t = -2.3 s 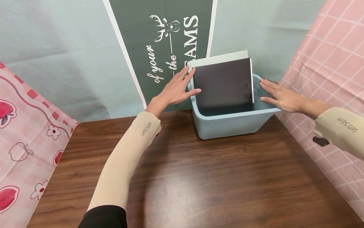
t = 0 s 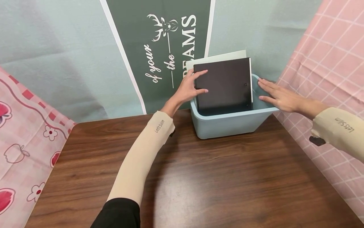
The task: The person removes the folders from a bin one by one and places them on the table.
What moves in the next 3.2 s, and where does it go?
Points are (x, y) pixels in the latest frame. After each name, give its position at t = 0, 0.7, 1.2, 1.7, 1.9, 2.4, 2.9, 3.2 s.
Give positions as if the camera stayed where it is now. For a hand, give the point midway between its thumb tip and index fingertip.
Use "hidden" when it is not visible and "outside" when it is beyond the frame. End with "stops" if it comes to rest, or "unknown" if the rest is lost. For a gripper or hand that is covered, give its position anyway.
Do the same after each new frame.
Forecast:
black folder: (224, 87) (226, 87) (227, 87) (228, 86) (226, 83) (222, 76) (215, 67) (211, 62)
left hand: (212, 80) (219, 86) (219, 85) (218, 84) (217, 82) (211, 73) (203, 64) (198, 61)

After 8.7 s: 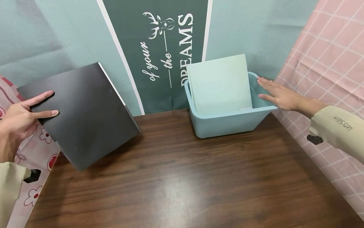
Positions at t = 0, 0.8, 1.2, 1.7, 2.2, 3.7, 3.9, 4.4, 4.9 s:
black folder: (82, 115) (85, 132) (86, 135) (88, 147) (81, 144) (82, 147) stops
left hand: (53, 100) (63, 110) (69, 113) (71, 125) (67, 123) (73, 129) stops

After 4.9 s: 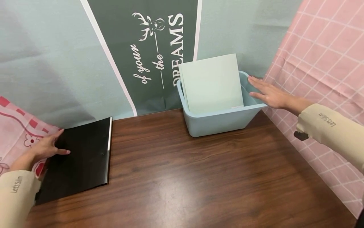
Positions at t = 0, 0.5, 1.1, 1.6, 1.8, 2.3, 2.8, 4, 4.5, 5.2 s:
left hand: (64, 140) (71, 131) (85, 119) (94, 112) (96, 108) (104, 104) (114, 99) (139, 89) (148, 86) (160, 81)

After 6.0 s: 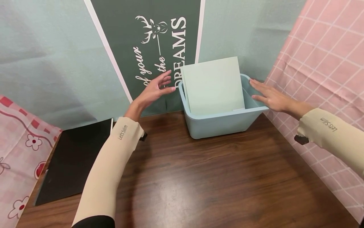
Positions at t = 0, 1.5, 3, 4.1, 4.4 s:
left hand: (176, 78) (191, 73) (211, 78) (206, 78) (202, 76)

